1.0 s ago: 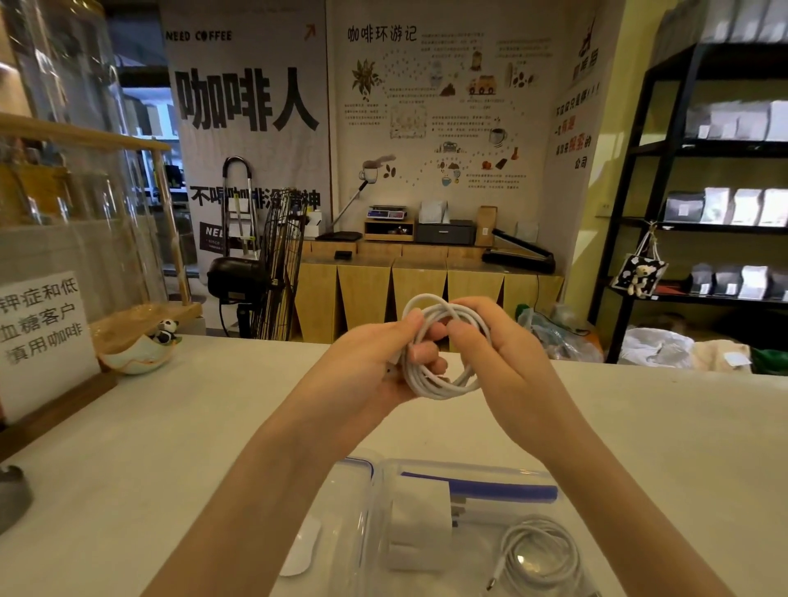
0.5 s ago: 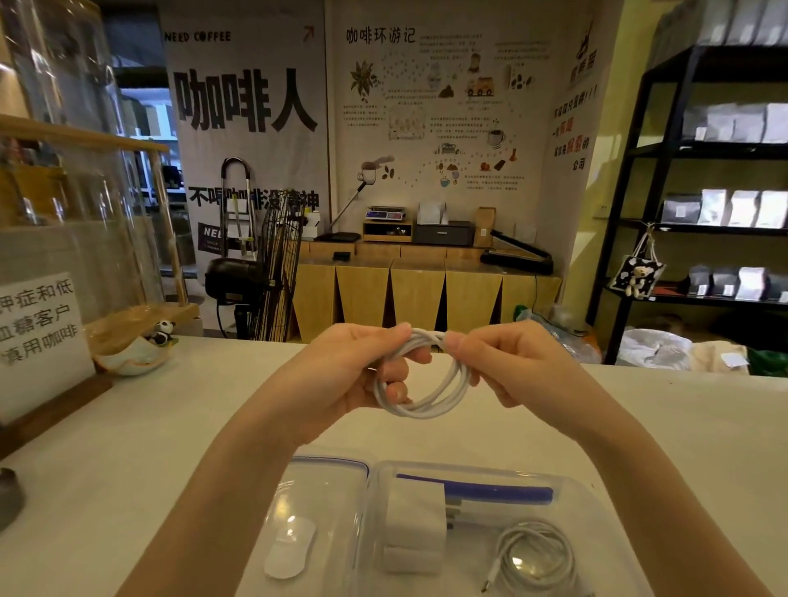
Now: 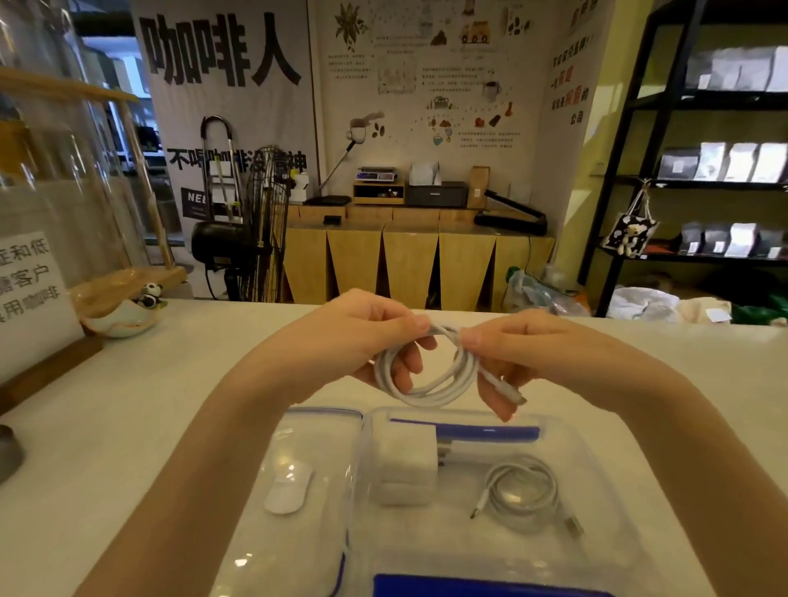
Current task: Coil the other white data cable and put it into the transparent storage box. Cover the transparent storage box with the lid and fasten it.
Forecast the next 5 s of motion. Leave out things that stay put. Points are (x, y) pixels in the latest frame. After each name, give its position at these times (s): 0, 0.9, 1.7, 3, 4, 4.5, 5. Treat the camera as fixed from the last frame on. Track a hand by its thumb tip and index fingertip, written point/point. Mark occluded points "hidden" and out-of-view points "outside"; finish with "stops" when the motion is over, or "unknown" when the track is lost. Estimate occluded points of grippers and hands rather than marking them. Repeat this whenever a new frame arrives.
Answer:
coiled white data cable: (428, 367) (483, 531) (444, 527) stops
transparent lid with blue seal: (293, 505) (293, 505) (293, 505) (370, 330) (486, 478) (492, 496) (490, 497)
left hand: (434, 318)/(445, 347) (462, 555)/(481, 549) (365, 440)/(391, 439) (313, 342)/(321, 296) (470, 583)/(478, 510) outside/(478, 521) outside/(473, 508)
right hand: (454, 338)/(454, 389) (482, 548)/(456, 538) (411, 411)/(390, 404) (464, 300)/(448, 293) (568, 423)/(560, 398) (547, 572)/(517, 498) outside/(510, 522)

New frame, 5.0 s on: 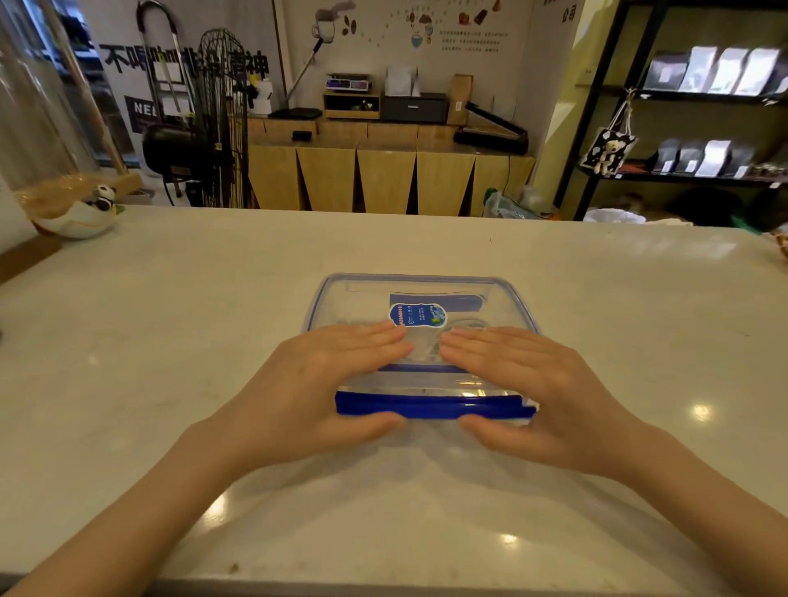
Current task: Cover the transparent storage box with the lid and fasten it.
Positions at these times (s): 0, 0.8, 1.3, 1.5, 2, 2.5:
left hand: (402, 418)/(412, 338) (420, 332)/(431, 314) (400, 274)/(390, 270) (402, 276)/(387, 295) (398, 273)/(399, 273) (398, 270)/(398, 271)
right hand: (455, 412)/(441, 345) (452, 329)/(435, 327) (435, 268)/(430, 274) (431, 266)/(430, 290) (433, 265)/(426, 276) (437, 262)/(429, 271)

